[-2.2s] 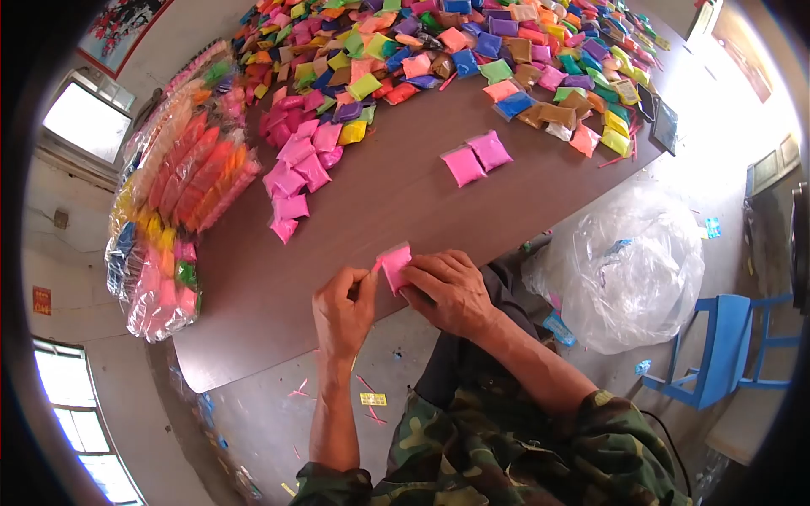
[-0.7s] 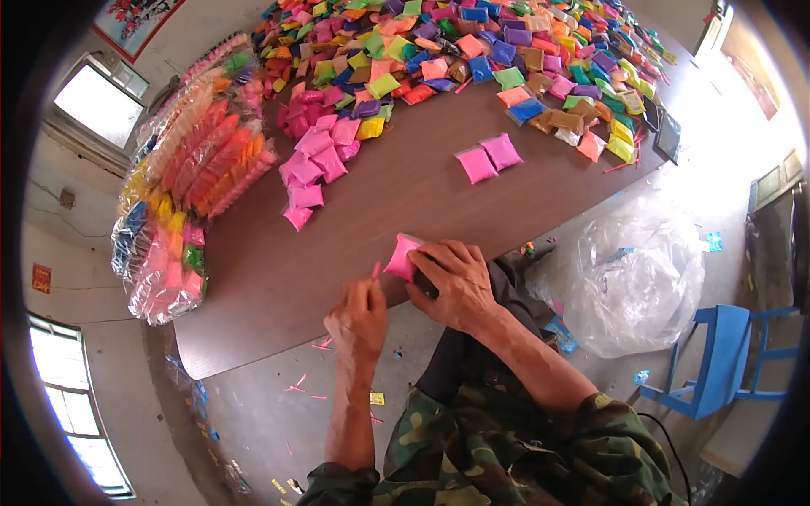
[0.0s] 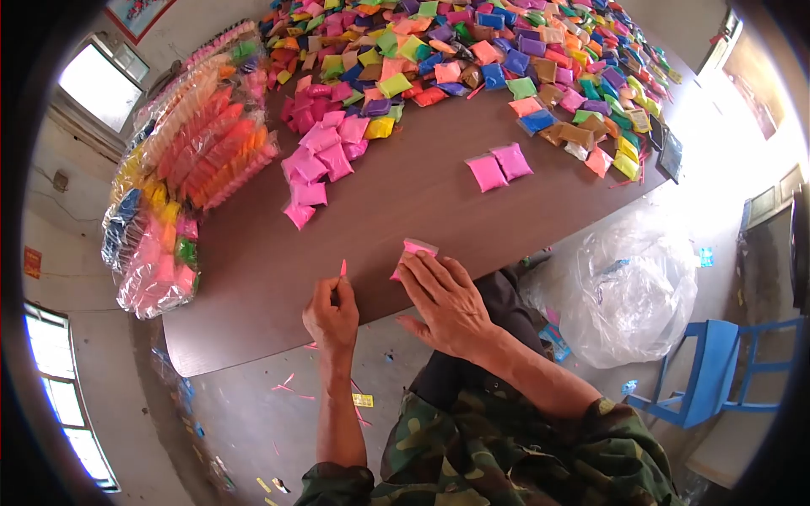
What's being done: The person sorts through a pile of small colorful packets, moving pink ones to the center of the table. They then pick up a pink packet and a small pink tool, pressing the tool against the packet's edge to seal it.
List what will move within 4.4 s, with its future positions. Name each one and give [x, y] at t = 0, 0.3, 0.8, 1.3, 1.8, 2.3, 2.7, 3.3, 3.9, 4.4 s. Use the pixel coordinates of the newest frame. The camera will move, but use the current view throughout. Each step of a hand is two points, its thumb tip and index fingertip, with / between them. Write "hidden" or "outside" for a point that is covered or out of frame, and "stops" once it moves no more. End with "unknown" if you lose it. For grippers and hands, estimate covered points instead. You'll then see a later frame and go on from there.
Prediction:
pink packet: [414, 259] [415, 259] [415, 259] [463, 236] [510, 158] stops
pink packet: [309, 194] [309, 194] [309, 194] [309, 194] [309, 194] [309, 194] [309, 194] [309, 194] [334, 199] [359, 204]
pink packet: [299, 215] [299, 215] [299, 215] [299, 215] [299, 215] [299, 215] [299, 215] [299, 215] [296, 213] [335, 195]
right hand: [405, 319]/[403, 268] [406, 314]/[404, 265] [407, 308]/[403, 271] [480, 256]/[467, 238] [526, 170]/[516, 156] [527, 171]/[512, 156] [535, 173]/[516, 156] [444, 188]/[430, 177] [299, 230]/[285, 204] [372, 206]/[373, 199]

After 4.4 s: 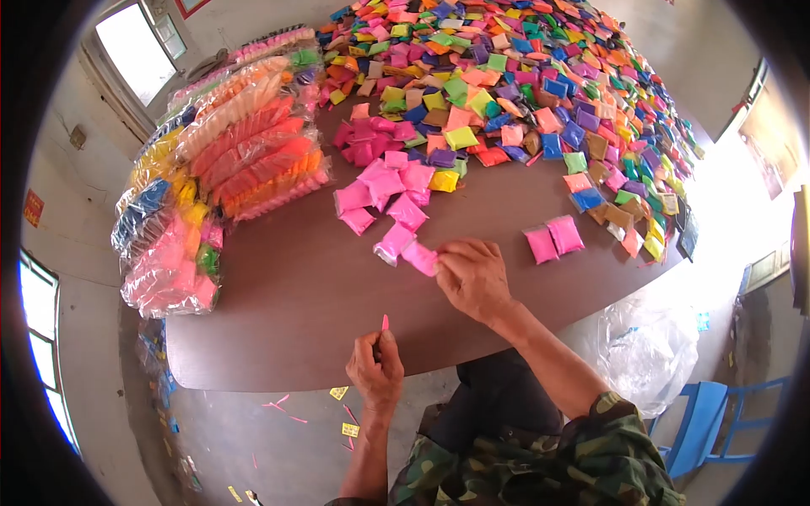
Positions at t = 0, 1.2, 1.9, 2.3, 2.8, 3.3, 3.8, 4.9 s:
small pink tool: [385, 324] [388, 322] [397, 322] [448, 326] [458, 320] [480, 313] [468, 302] [450, 324]
pink packet: hidden [468, 304] [468, 332] [466, 328] [473, 330] [477, 333] stops
pink packet: [421, 258] [456, 254] stops
left hand: [385, 332]/[382, 338] [389, 330]/[386, 338] [397, 330]/[393, 334] [443, 330]/[442, 327] [456, 319]/[453, 320] [474, 315]/[465, 316] [462, 305]/[452, 309] [444, 331]/[438, 329]
right hand: [439, 264]/[440, 258] [463, 335]/[467, 291] [465, 361]/[467, 322] [468, 364]/[470, 344] [469, 360]/[476, 344] [468, 358]/[476, 344] [474, 362]/[483, 347] [478, 356]/[491, 342]

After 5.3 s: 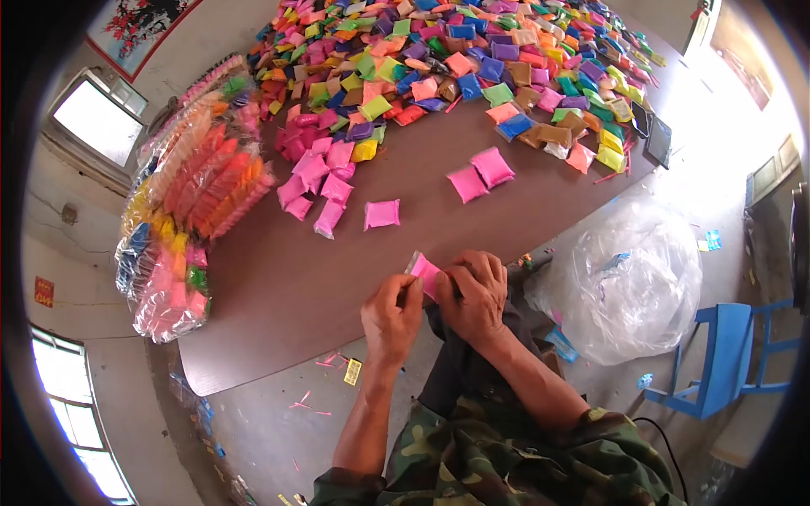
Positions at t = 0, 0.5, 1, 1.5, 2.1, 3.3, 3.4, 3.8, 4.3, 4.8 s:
small pink tool: hidden hidden hidden [417, 257] hidden [404, 294] [400, 296] [382, 285] [387, 276] [390, 284]
pink packet: [425, 275] [431, 273] [434, 274] [432, 275] [429, 276] [420, 279] [416, 286] [410, 288] stops
left hand: [419, 280]/[414, 283] [428, 273]/[420, 280] [421, 264]/[411, 270] [412, 260]/[403, 266] [414, 285]/[410, 292] [399, 303]/[394, 306] [398, 301]/[393, 304] [381, 291]/[377, 298] [385, 284]/[382, 292] [403, 288]/[396, 293]
right hand: [442, 277]/[450, 272] [445, 275]/[452, 271] [446, 274]/[453, 272] [447, 274]/[454, 272] [446, 280]/[456, 284] [432, 290]/[425, 277] [431, 296]/[425, 282] [422, 300]/[420, 288] stops

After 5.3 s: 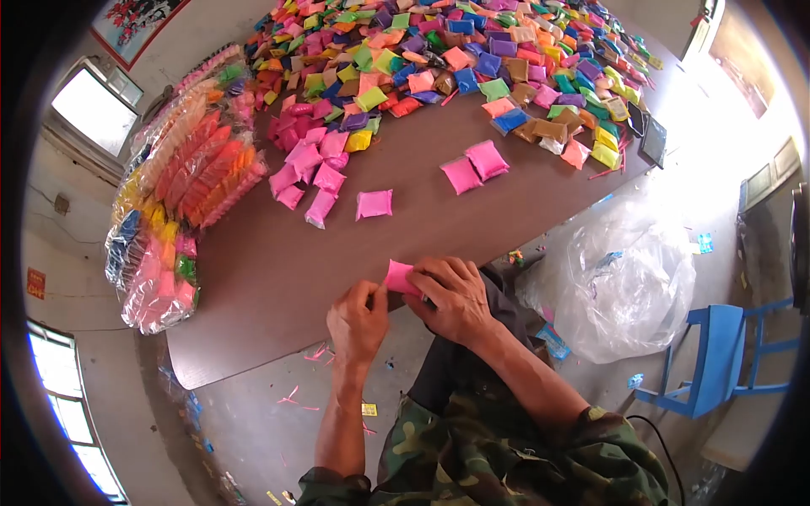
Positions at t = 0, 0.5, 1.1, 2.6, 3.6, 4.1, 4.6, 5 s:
small pink tool: [383, 283] [372, 281] [336, 275] stops
pink packet: [404, 278] [403, 278] [415, 275] [462, 172] stops
pink packet: [373, 204] [373, 204] [373, 204] [373, 204] [373, 204] [368, 204] [376, 228] [383, 248]
left hand: [382, 286]/[378, 294] [367, 287]/[362, 293] [334, 284]/[331, 291] stops
right hand: [413, 296]/[413, 276] [415, 301]/[412, 276] [440, 282]/[436, 277] [456, 146]/[451, 145] [463, 187]/[463, 164] [374, 222]/[365, 203] [385, 284]/[374, 250] [381, 289]/[377, 252]

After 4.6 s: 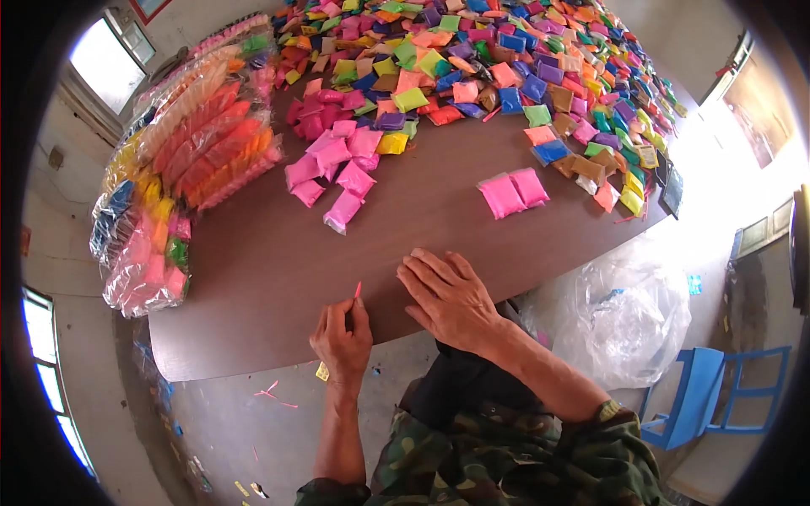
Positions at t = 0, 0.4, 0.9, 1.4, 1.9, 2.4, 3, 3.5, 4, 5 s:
small pink tool: [357, 291] [358, 291] [358, 291] [358, 290] [392, 293] [409, 282] [430, 283] [408, 292] [399, 303] [415, 267]
pink packet: [406, 244] [410, 266] [411, 269] [422, 262] [418, 289] [421, 290] stops
left hand: [357, 301]/[352, 305] [357, 302]/[353, 306] [357, 302]/[353, 307] [357, 301]/[353, 306] [385, 302]/[379, 304] [401, 285]/[395, 290] [425, 283]/[413, 284] [403, 292]/[395, 296] [393, 306]/[385, 311] [408, 269]/[400, 271]
right hand: [412, 307]/[407, 271] [407, 311]/[408, 272] [407, 316]/[408, 270] [422, 321]/[423, 273] [425, 325]/[416, 303] [426, 328]/[421, 305] [427, 328]/[423, 307] stops

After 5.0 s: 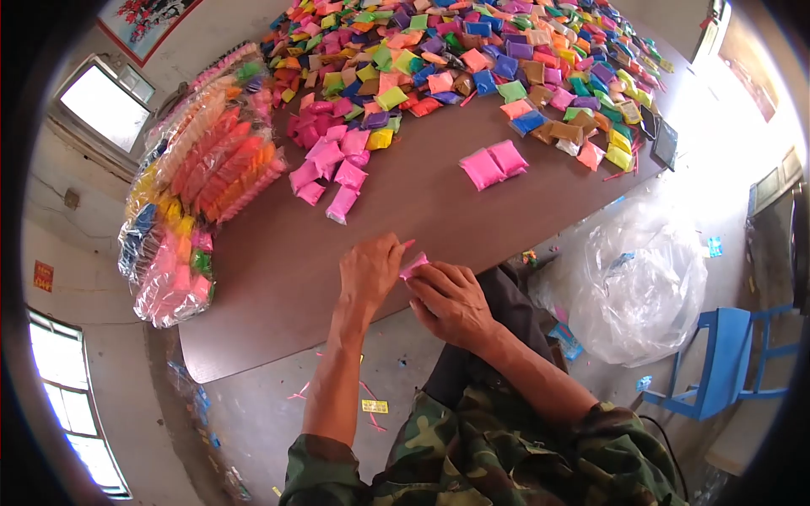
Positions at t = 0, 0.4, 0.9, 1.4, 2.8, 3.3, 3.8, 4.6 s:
small pink tool: [408, 244] [386, 264] [399, 266] [410, 268] [394, 269] [390, 275] [383, 284] [387, 274]
left hand: [401, 246]/[395, 249] [380, 273]/[375, 277] [411, 274]/[406, 276] [404, 272]/[398, 276] [390, 275]/[385, 282] [384, 283]/[379, 288] [380, 290]/[376, 295] [384, 281]/[380, 290]
right hand: [419, 300]/[412, 280] [435, 267]/[434, 252] [430, 275]/[431, 259] [433, 275]/[431, 261] [432, 275]/[433, 263] [426, 269]/[430, 258] [429, 291]/[422, 274] [431, 301]/[422, 269]

